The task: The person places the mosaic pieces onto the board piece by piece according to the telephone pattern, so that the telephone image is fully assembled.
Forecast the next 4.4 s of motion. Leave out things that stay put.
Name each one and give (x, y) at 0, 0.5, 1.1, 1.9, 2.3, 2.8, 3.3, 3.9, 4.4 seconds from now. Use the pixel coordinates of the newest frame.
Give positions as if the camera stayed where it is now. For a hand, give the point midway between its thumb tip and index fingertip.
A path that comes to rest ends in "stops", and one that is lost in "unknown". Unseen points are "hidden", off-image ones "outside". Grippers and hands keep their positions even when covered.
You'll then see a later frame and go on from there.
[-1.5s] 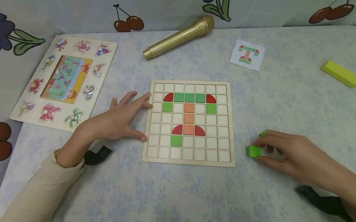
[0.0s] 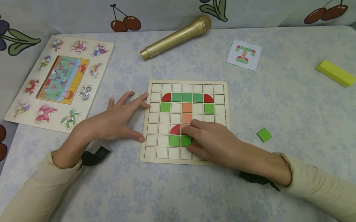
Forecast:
light green square mosaic tile: (265, 135) (265, 135) (264, 136) (263, 137) (264, 137) (261, 136) (232, 138) (199, 142) (198, 142)
right hand: (188, 142) (192, 141) (228, 141) (266, 140) (266, 140) (263, 139) (233, 142) (198, 143) (199, 144)

